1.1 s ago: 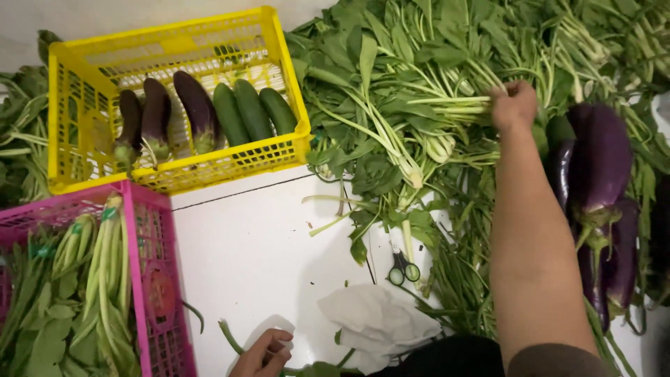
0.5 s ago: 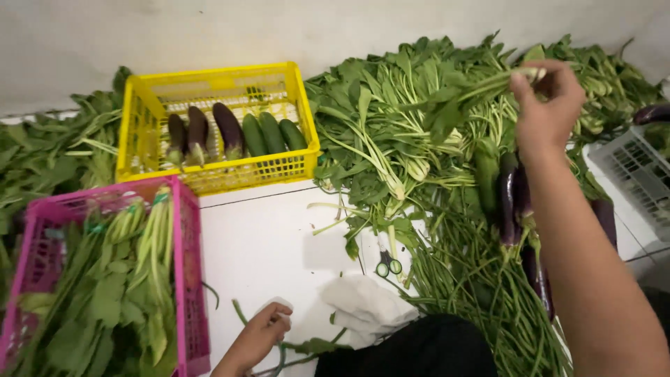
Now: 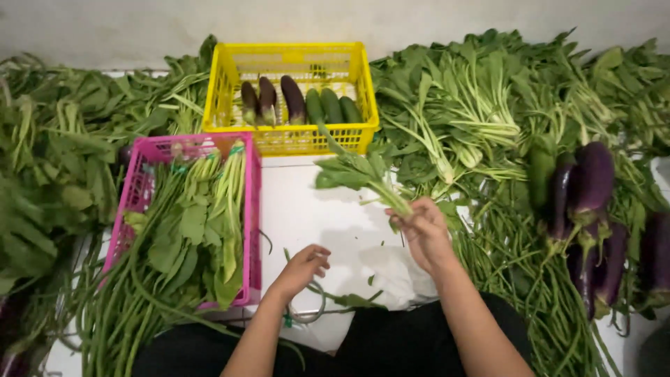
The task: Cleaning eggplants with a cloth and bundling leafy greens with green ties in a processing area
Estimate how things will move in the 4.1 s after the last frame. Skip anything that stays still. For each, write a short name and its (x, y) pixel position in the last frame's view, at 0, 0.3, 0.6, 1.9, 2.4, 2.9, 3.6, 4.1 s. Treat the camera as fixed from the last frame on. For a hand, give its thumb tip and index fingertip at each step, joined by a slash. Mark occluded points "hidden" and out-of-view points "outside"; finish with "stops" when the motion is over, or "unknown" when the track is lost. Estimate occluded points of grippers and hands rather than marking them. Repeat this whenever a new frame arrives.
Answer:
leafy green stalk with broad leaves: (363, 178) (328, 193) (288, 235) (284, 226) (287, 224) (296, 225) (297, 241) (300, 238)
leafy green stalk with long pale stems: hidden hidden hidden hidden hidden (489, 85) (490, 88) (507, 78)
left hand: (324, 260)/(328, 254) (317, 245)/(325, 238) (298, 248)/(319, 217) (306, 246)/(325, 224) (307, 244)/(326, 224) (314, 251)/(330, 237) (314, 273)/(329, 259) (316, 265)/(330, 252)
right hand: (404, 217)/(412, 206) (384, 230)/(387, 217) (328, 274)/(325, 261) (363, 237)/(360, 234) (364, 235)/(361, 231) (446, 156)/(439, 153) (505, 123)/(521, 116) (521, 118)/(527, 111)

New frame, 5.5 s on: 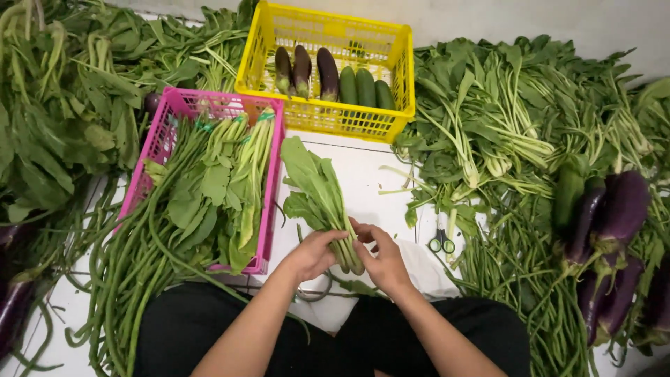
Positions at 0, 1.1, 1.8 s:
leafy green stalk with broad leaves: (319, 217) (345, 200) (330, 197)
leafy green stalk with long pale stems: (326, 197) (359, 183) (357, 194)
left hand: (352, 231)/(353, 234) (345, 223)/(344, 209) (337, 227)/(348, 223)
right hand: (352, 241)/(355, 233) (367, 230)/(369, 223) (365, 245)/(374, 225)

